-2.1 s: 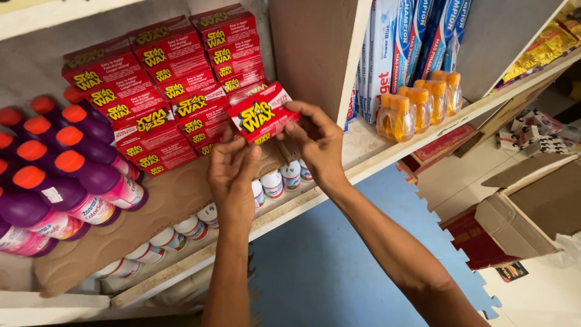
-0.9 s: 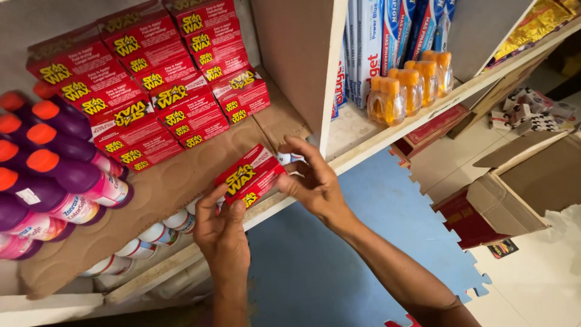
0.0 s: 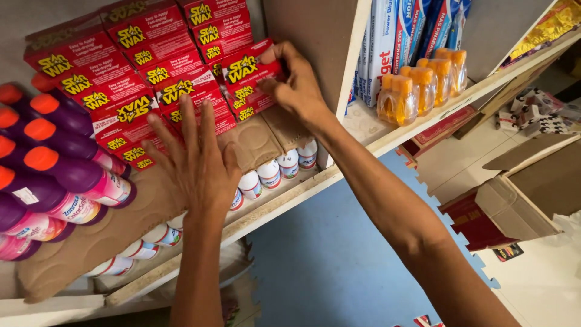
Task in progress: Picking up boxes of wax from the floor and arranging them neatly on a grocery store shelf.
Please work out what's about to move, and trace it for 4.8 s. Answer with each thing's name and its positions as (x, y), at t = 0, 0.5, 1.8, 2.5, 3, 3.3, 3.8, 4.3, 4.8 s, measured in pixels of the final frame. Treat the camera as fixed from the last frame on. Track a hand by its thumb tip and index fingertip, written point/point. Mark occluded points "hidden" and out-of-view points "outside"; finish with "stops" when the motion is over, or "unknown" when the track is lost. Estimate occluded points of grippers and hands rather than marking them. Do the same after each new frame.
red Star Wax box: (248, 66) (240, 70) (239, 72) stops
left hand: (232, 148)/(208, 104) (232, 136)/(227, 97) (232, 141)/(212, 97) (221, 172)/(188, 146) (272, 229)/(258, 208) (322, 269)/(315, 250) (384, 297)/(391, 283) (406, 315)/(429, 303) (433, 305)/(443, 300)
right hand: (264, 85)/(267, 62) (262, 85)/(258, 65) (264, 86)/(260, 65) (297, 160)/(304, 121) (349, 217)/(345, 197) (371, 241)/(368, 234) (422, 254)/(413, 254) (473, 263)/(463, 261) (494, 281)/(488, 276)

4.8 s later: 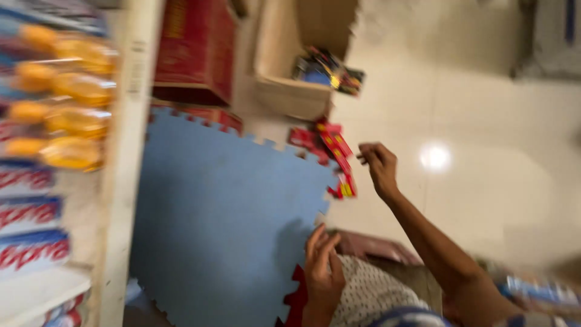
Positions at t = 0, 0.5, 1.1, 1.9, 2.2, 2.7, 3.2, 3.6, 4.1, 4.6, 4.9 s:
red Star Wax box: (347, 185) (342, 183) (342, 185) (361, 167) (322, 168) (198, 320) outside outside outside outside outside
left hand: (330, 250)/(335, 237) (348, 233)/(338, 217) (342, 229)/(333, 217) (355, 250)/(349, 230) (289, 265)/(278, 240) outside outside outside outside outside outside
right hand: (368, 150)/(361, 150) (350, 179)/(348, 175) (330, 200)/(327, 195) (365, 180)/(364, 172) (344, 191)/(340, 187) (254, 319)/outside outside outside outside outside outside

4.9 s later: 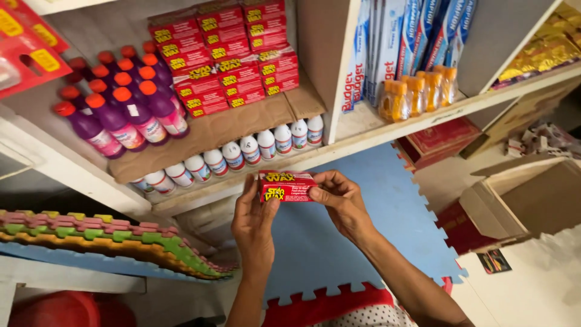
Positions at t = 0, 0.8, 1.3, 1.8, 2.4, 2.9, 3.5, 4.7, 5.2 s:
red Star Wax box: (287, 186) (231, 129) (207, 84) (198, 80) (198, 82) stops
left hand: (273, 204)/(258, 182) (217, 155)/(211, 147) (209, 135)/(179, 112) (217, 124)/(178, 99) (217, 127)/(178, 99) (219, 129)/(179, 104) (217, 129)/(175, 107) (220, 133)/(181, 111) (219, 125)/(204, 84)
right hand: (314, 192)/(314, 180) (252, 140)/(247, 126) (228, 95)/(227, 79) (216, 84)/(214, 70) (223, 90)/(220, 69) (233, 110)/(227, 84) (233, 118)/(224, 84) (251, 120)/(241, 88) (277, 113)/(275, 80)

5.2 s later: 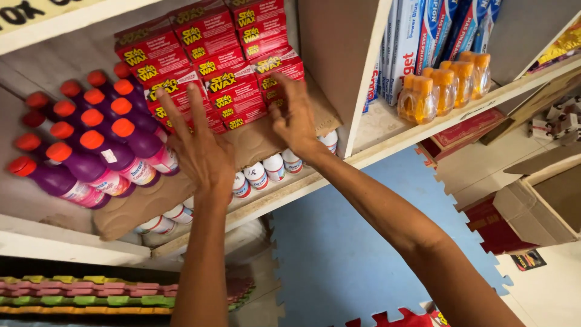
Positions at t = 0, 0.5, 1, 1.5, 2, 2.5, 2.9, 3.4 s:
left hand: (210, 134)/(184, 87) (216, 137)/(213, 95) (216, 139)/(212, 96) (206, 98)/(167, 77) (199, 100)/(166, 83) stops
right hand: (278, 111)/(273, 71) (295, 102)/(311, 59) (294, 104)/(306, 63) (294, 106)/(304, 65) stops

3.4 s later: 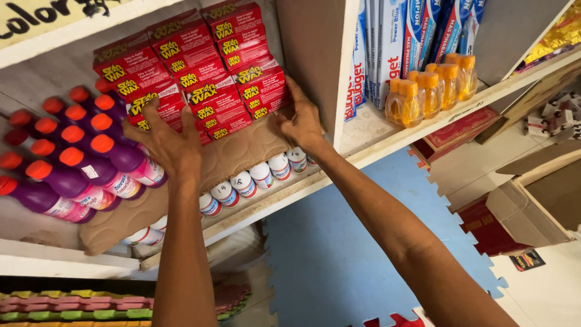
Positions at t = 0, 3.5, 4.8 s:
left hand: (186, 110)/(153, 97) (448, 270)/(459, 260) (420, 288)/(418, 286)
right hand: (280, 114)/(287, 73) (447, 247)/(443, 236) (428, 288)/(427, 282)

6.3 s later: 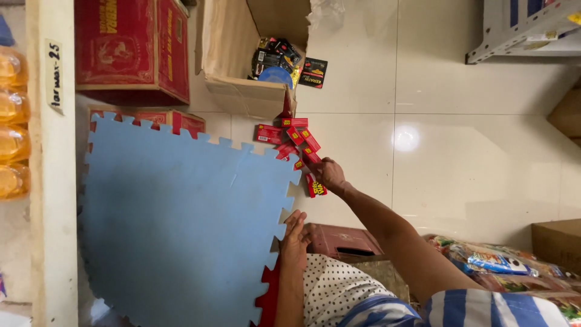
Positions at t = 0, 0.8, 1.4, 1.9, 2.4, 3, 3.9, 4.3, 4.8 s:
red Star Wax box: (316, 185) (316, 185) (316, 185) (316, 185) (316, 185) (316, 185) (317, 187) (319, 181) (324, 208)
red Star Wax box: (311, 159) (303, 218) (301, 244) (308, 245) (312, 243) (309, 246) (317, 250) (322, 251) (325, 251)
left hand: (299, 220)/(298, 211) (291, 222)/(297, 221) (289, 227)/(299, 224) (295, 232)/(301, 228) (295, 228)/(306, 224) (290, 230)/(308, 227) (299, 237)/(310, 231) (304, 237)/(315, 232) (314, 237)/(319, 230)
right hand: (315, 174)/(308, 165) (312, 238)/(306, 230) (324, 256)/(310, 253) (332, 216)/(325, 213) (316, 229)/(316, 226) (323, 228)/(324, 227) (317, 209)/(312, 207) (317, 198)/(311, 179) (323, 218)/(318, 200)

